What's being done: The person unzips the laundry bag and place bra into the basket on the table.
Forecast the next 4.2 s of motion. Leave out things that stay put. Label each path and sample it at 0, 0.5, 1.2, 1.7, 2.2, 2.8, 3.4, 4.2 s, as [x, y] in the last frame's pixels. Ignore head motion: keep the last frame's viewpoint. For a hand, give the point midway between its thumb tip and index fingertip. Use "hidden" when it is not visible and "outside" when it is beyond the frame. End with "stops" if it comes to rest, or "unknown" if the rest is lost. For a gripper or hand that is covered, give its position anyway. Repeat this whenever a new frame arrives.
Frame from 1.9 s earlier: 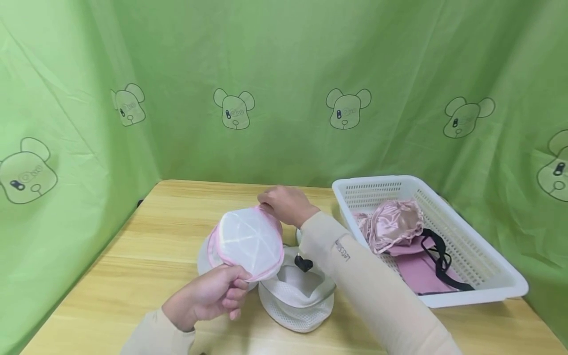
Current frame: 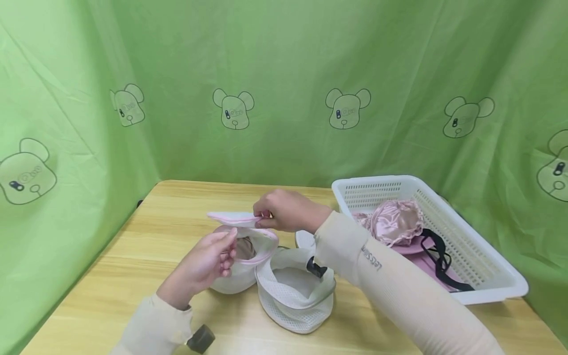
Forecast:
white mesh laundry bag with pink trim: [241, 256] [237, 257] [237, 257] [234, 256] [234, 257] [234, 258] [231, 258] [229, 261]
left hand: [250, 239] [224, 253] [237, 259] [229, 257] [229, 263] stops
right hand: [274, 224] [277, 202] [278, 190] [277, 185] [283, 182] [281, 179] [272, 197] [243, 233]

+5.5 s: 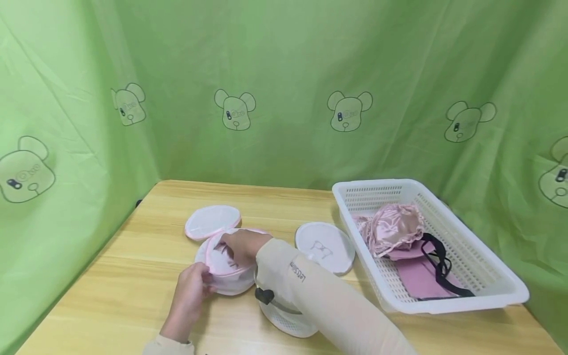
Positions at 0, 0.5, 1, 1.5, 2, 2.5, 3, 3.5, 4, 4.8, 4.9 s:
pink satin bra: [227, 255] [224, 254] [228, 253] [231, 252] [234, 251] [235, 240] [237, 232] [239, 223] [245, 210] [265, 190] [270, 188]
right hand: [242, 251] [238, 259] [238, 260] [241, 260] [246, 241] [251, 229] [252, 218] [254, 206] [261, 192] [282, 175] [287, 173]

